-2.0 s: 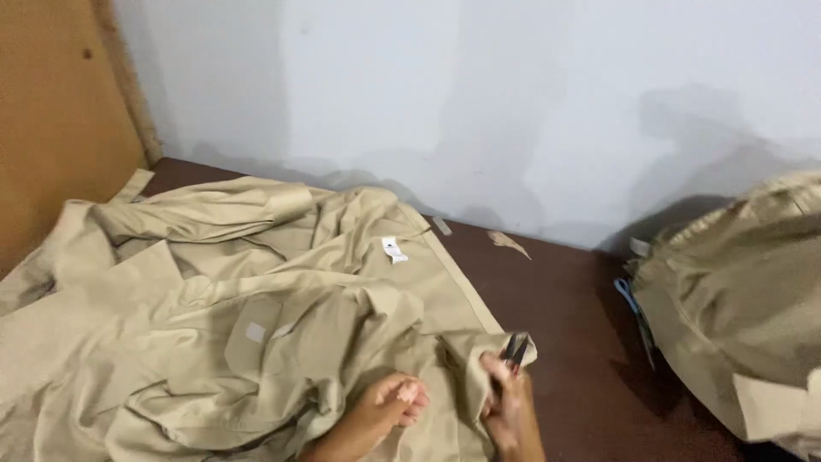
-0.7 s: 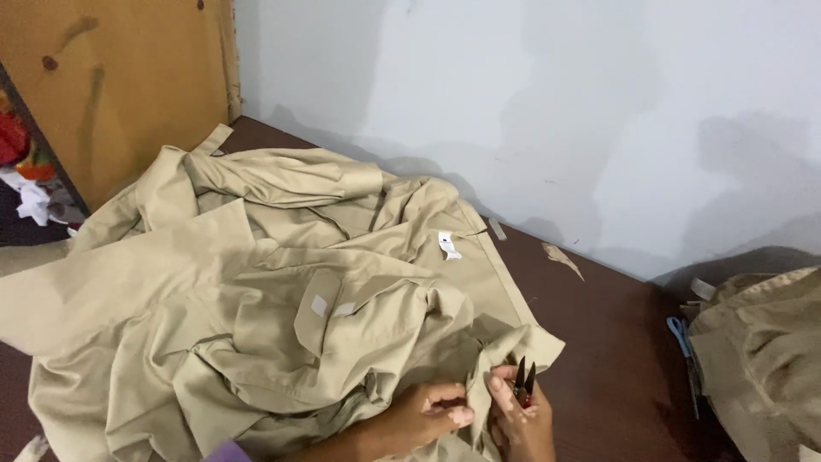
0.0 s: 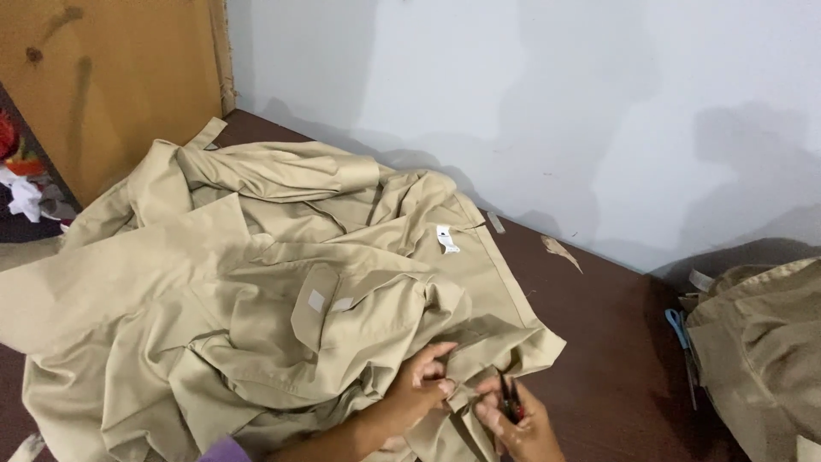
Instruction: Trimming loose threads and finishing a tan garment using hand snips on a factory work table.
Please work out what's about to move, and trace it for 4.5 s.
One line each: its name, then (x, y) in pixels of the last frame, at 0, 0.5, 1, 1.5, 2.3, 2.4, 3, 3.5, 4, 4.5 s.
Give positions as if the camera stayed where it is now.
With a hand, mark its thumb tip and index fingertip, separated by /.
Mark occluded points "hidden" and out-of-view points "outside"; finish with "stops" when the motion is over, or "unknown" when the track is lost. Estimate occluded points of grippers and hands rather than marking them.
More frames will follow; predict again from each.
black and red thread snips: (509, 398) (489, 402) (492, 396) (529, 387) (486, 397) (513, 385) (577, 389) (527, 372) (444, 404) (500, 378)
left hand: (451, 383)/(455, 345) (450, 381)/(464, 372) (462, 400)/(465, 381) (456, 382)/(459, 374) (457, 387)/(467, 382) (462, 389)/(471, 377) (416, 317)/(426, 285) (350, 310)/(348, 277) (429, 383)/(421, 349) (433, 411)/(427, 391)
right hand: (480, 404)/(478, 392) (459, 407)/(464, 397) (477, 388)/(470, 386) (502, 378)/(494, 381) (465, 389)/(466, 372) (493, 380)/(493, 369) (576, 371)/(566, 372) (511, 361)/(513, 351) (430, 417)/(411, 384) (478, 381)/(471, 374)

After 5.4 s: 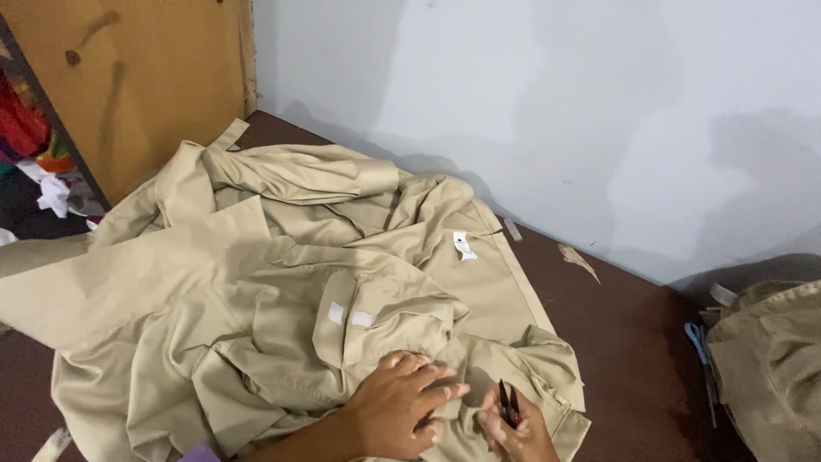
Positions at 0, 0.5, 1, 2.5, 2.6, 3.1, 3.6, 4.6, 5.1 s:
black and red thread snips: (508, 406) (491, 401) (477, 408) (485, 414) (479, 411) (472, 411) (494, 411) (469, 410) (469, 409)
left hand: (438, 428)/(464, 388) (448, 409)/(445, 403) (438, 384)/(444, 384) (443, 400)/(441, 389) (443, 398)/(440, 388) (443, 397)/(441, 388) (439, 404)/(445, 387) stops
right hand: (478, 404)/(486, 412) (469, 397)/(469, 394) (462, 409)/(466, 419) (459, 411)/(461, 409) (458, 410)/(463, 405) (457, 414)/(461, 412) (483, 405)/(472, 400) (455, 416)/(456, 404) (456, 414)/(459, 409)

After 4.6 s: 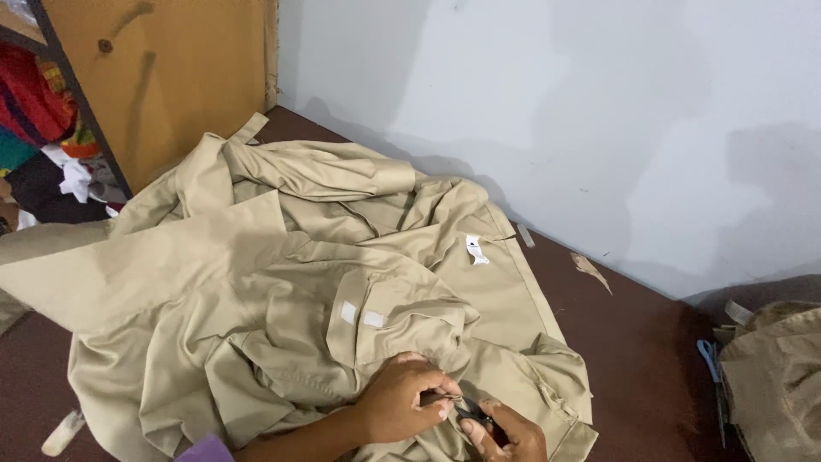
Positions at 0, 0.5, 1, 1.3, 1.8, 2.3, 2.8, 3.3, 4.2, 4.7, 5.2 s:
black and red thread snips: (478, 416) (478, 415) (474, 412) (478, 413) (480, 417) (549, 388) (541, 366) (551, 371) (571, 381) (563, 374) (570, 377)
left hand: (448, 403)/(457, 395) (449, 408)/(455, 393) (452, 407)/(453, 395) (453, 407)/(453, 397) (447, 405)/(455, 396) (450, 409)/(457, 397) (449, 410)/(457, 394) (448, 413)/(457, 402) (453, 418)/(451, 401) stops
right hand: (464, 421)/(465, 410) (465, 419)/(468, 415) (465, 418)/(463, 411) (467, 414)/(468, 412) (459, 416)/(469, 400) (538, 381)/(534, 377) (530, 356)/(531, 355) (589, 459)/outside (547, 371)/(538, 375) (544, 366)/(538, 366) (633, 447)/outside

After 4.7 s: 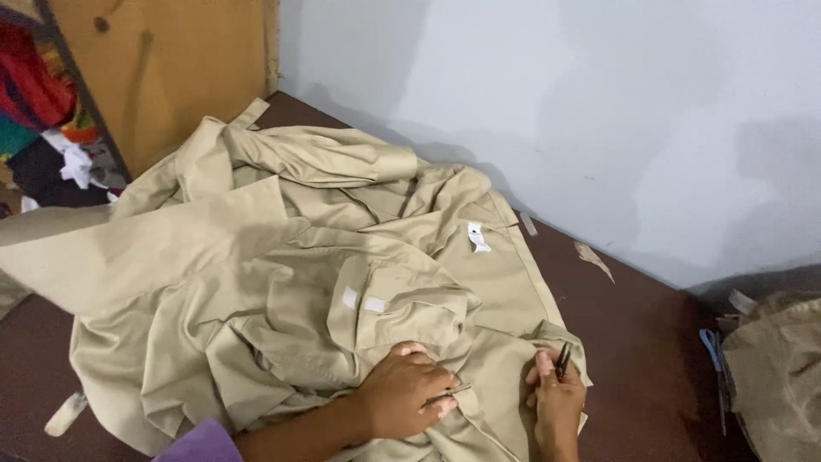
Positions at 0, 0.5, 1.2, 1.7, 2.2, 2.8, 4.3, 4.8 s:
black and red thread snips: (562, 362) (569, 366) (579, 371) (580, 368) (558, 370) (565, 371) (551, 372) (551, 371)
right hand: (543, 355)/(537, 354) (630, 434)/(569, 455) (550, 360)/(546, 359) (557, 359)/(546, 368) (536, 362)/(532, 369) (548, 362)/(540, 368) (539, 361)/(531, 373) (539, 361)/(532, 382)

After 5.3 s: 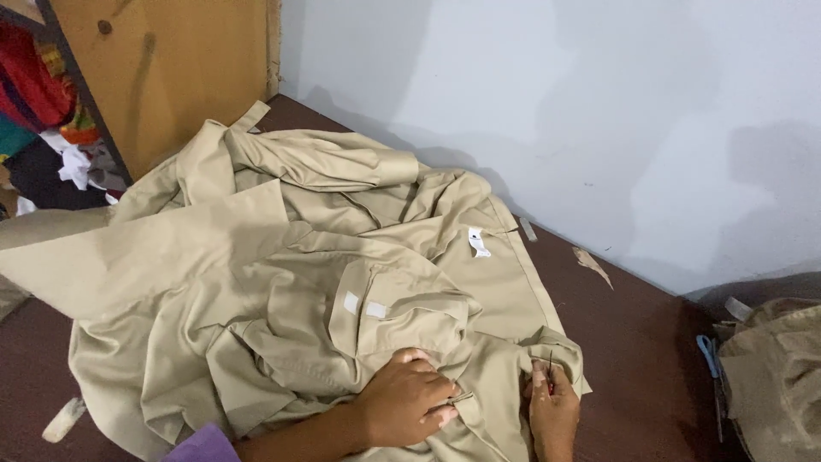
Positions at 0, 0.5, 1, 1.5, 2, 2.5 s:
black and red thread snips: (549, 375) (556, 378) (506, 399) (501, 407) (500, 407) (514, 403)
left hand: (453, 414)/(449, 394) (454, 412)/(451, 395) (455, 397)/(449, 388) (454, 386)/(450, 385) (446, 369)/(434, 385) (452, 378)/(436, 394)
right hand: (538, 367)/(532, 387) (542, 368)/(534, 382) (478, 393)/(486, 408) (473, 404)/(477, 411) (473, 407)/(469, 400) (487, 401)/(482, 394)

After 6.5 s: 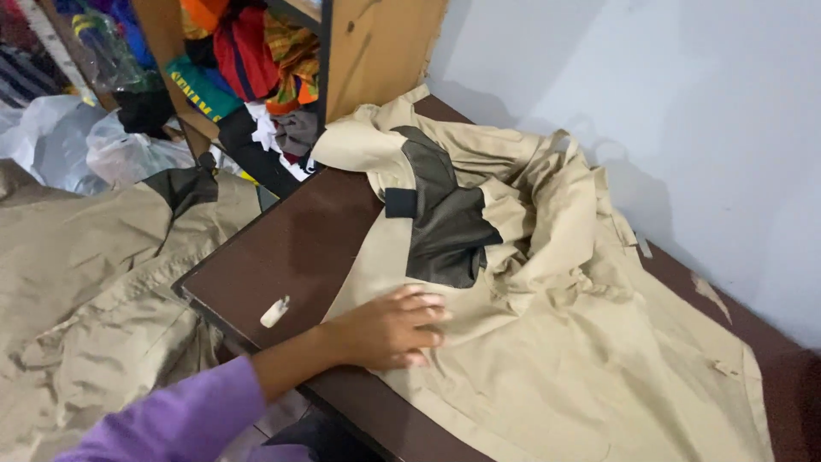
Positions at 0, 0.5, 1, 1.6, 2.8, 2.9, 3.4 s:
tan shirt with dark mesh lining: (532, 289) (534, 290) (554, 274) (556, 258) stops
black and red thread snips: hidden hidden (678, 422) (547, 327) (542, 329) (541, 328) (517, 333)
left hand: (425, 358)/(442, 343) (446, 362)/(466, 328) (498, 339)/(511, 303) (505, 303)/(501, 283) (474, 338)/(461, 333) (478, 334)/(472, 335) (482, 307)/(481, 314)

